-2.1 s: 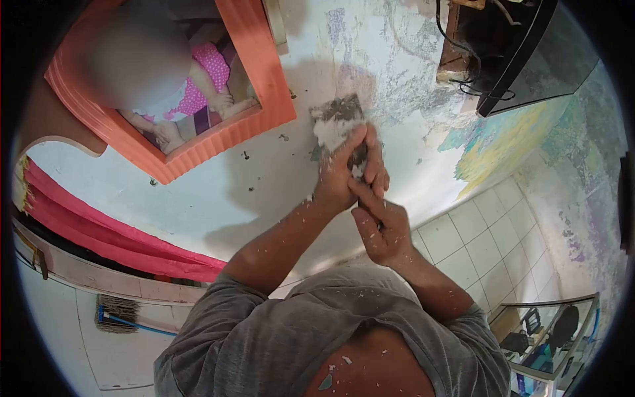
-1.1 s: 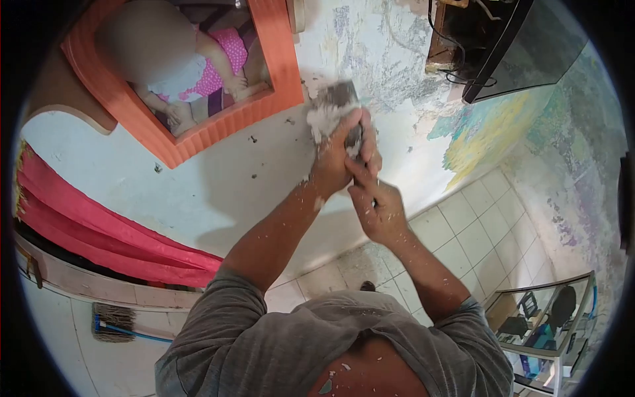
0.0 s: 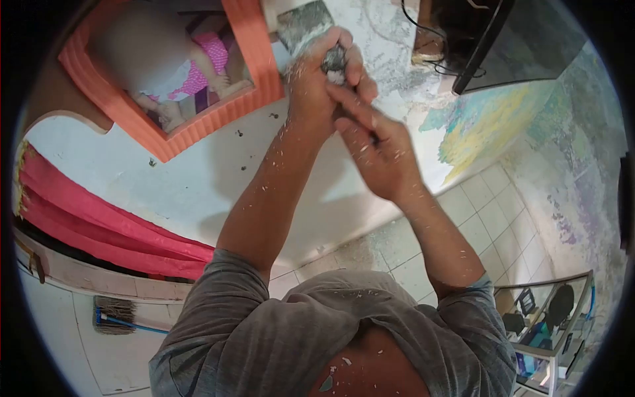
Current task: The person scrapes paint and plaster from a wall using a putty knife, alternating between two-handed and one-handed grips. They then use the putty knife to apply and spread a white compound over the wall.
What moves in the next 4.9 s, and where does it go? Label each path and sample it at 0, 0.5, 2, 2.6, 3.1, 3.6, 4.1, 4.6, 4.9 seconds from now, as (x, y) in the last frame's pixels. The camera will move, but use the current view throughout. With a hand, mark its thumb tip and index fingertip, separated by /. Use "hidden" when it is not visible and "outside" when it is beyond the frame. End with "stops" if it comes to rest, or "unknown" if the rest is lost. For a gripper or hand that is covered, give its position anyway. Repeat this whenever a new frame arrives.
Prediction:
metal putty knife: (331, 60) (347, 145) (337, 176) (331, 163) (330, 163) (333, 162) (331, 142) (333, 152) (333, 151)
left hand: (334, 37)/(350, 51) (349, 120)/(362, 135) (334, 152)/(350, 175) (332, 140)/(347, 164) (333, 139)/(344, 161) (336, 138)/(346, 162) (332, 112)/(347, 140) (337, 128)/(347, 153) (336, 127)/(347, 151)
right hand: (345, 129)/(334, 93) (353, 195)/(346, 168) (342, 216)/(337, 191) (338, 209)/(331, 185) (335, 206)/(329, 180) (334, 208)/(330, 182) (334, 192)/(329, 163) (338, 200)/(333, 173) (338, 198)/(333, 172)

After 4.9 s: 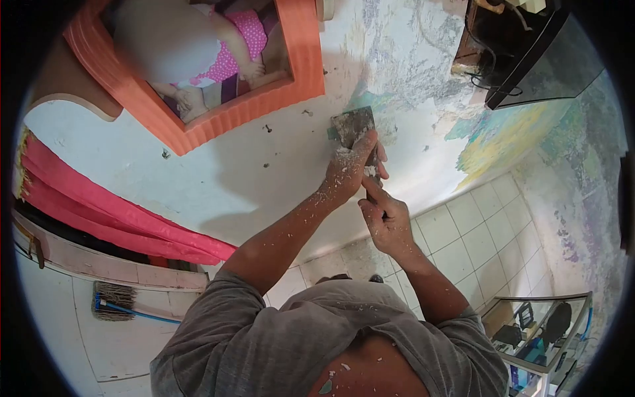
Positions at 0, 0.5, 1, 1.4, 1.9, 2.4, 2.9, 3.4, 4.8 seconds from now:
metal putty knife: (365, 156) (367, 158) (366, 131) (369, 134) (395, 180) (377, 186) (381, 171) (408, 170) (433, 162)
left hand: (372, 132)/(379, 158) (373, 129)/(381, 153) (374, 107)/(385, 136) (381, 113)/(388, 138) (406, 175)/(407, 185) (394, 178)/(389, 201) (395, 168)/(387, 187) (422, 162)/(417, 175) (443, 157)/(438, 178)
right hand: (365, 205)/(362, 177) (364, 205)/(362, 178) (362, 191)/(360, 159) (367, 191)/(367, 158) (392, 212)/(400, 190) (373, 211)/(380, 190) (371, 198)/(380, 179) (413, 184)/(408, 170) (442, 175)/(431, 162)

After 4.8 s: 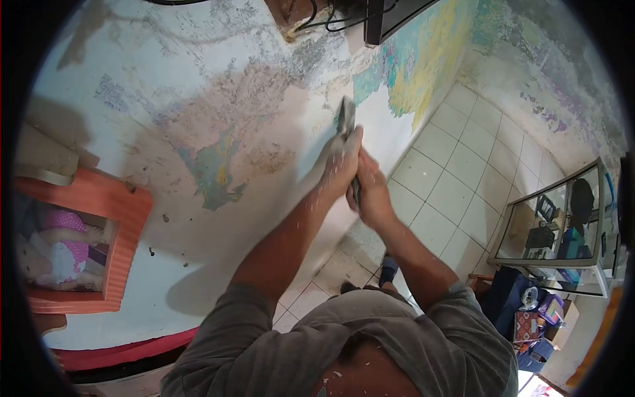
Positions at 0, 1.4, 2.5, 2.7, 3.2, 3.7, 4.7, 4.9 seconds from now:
metal putty knife: (349, 144) (350, 171) (352, 156) (348, 163) (348, 176) (362, 131) (354, 157) (355, 161)
left hand: (358, 131)/(367, 156) (356, 156)/(358, 164) (358, 150)/(360, 163) (356, 153)/(358, 165) (353, 154)/(356, 166) (371, 129)/(367, 136) (362, 148)/(363, 157) (363, 151)/(365, 161)
right hand: (363, 157)/(348, 145) (363, 186)/(358, 167) (362, 175)/(352, 162) (363, 182)/(359, 163) (362, 184)/(356, 166) (378, 150)/(362, 141) (369, 178)/(364, 157) (372, 173)/(364, 156)

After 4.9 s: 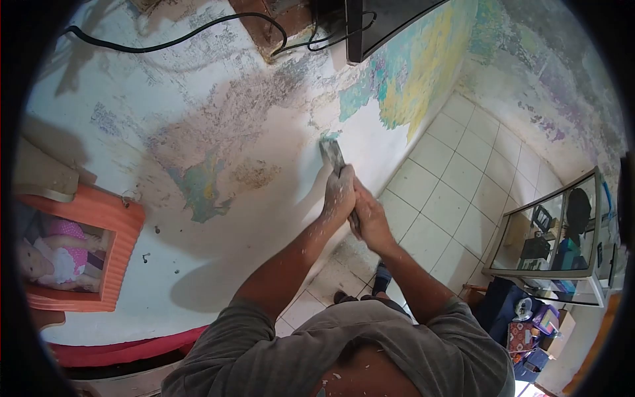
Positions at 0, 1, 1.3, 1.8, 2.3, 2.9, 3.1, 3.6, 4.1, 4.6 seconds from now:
metal putty knife: (341, 176) (356, 138) (360, 177) (321, 200) (275, 225) (326, 197) (283, 202) (335, 186) (290, 186) (327, 167)
left hand: (350, 165)/(353, 175) (370, 134)/(363, 140) (355, 201)/(362, 191) (307, 214)/(330, 220) (272, 251)/(291, 251) (255, 299)/(255, 283) (234, 310)/(235, 301) (208, 295)/(205, 281) (210, 286)/(209, 277) (211, 280)/(208, 274)
right hand: (357, 188)/(351, 171) (370, 153)/(357, 144) (363, 191)/(359, 183) (316, 204)/(322, 172) (272, 240)/(278, 197) (318, 201)/(325, 173) (300, 207)/(299, 183) (330, 188)/(337, 163) (304, 191)/(301, 164) (321, 174)/(323, 143)

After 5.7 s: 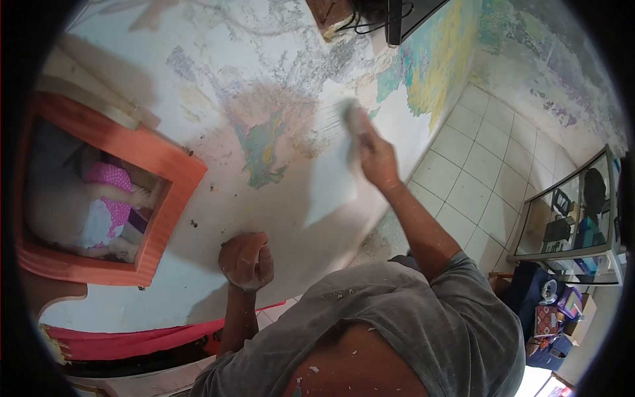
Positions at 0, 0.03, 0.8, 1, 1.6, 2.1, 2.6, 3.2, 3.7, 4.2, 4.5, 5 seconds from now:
metal putty knife: (360, 134) (343, 136) (338, 118) (381, 116) (361, 123) (368, 116) (370, 90) (370, 90) (411, 62) (369, 77) (368, 81) (410, 64)
left hand: (263, 242)/(260, 235) (263, 243)/(260, 235) (264, 242)/(263, 234) (263, 241)/(262, 234) (263, 242)/(260, 233) (263, 239)/(262, 231) (263, 236)/(263, 229) (256, 236)/(250, 220) (254, 229)/(242, 215) stops
right hand: (363, 142)/(360, 113) (352, 146)/(344, 117) (357, 126)/(354, 95) (374, 127)/(375, 99) (362, 130)/(358, 102) (367, 130)/(365, 103) (386, 98)/(379, 69) (393, 91)/(379, 65) (407, 72)/(402, 45) (390, 79)/(373, 53) (388, 82)/(371, 58) (406, 76)/(403, 49)

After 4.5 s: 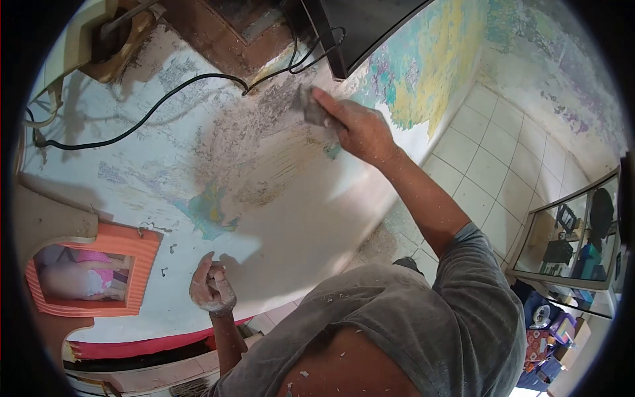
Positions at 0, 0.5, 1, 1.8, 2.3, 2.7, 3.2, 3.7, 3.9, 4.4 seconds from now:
metal putty knife: (326, 114) (383, 84) (352, 103) (347, 118) (354, 115) (381, 107) (333, 136) (371, 117) (350, 128) (394, 144)
right hand: (351, 112)/(329, 86) (379, 99)/(375, 67) (366, 117)/(350, 87) (351, 125)/(339, 97) (355, 122)/(344, 90) (375, 116)/(374, 84) (349, 142)/(335, 111) (363, 124)/(364, 97) (357, 137)/(352, 107) (391, 131)/(394, 120)

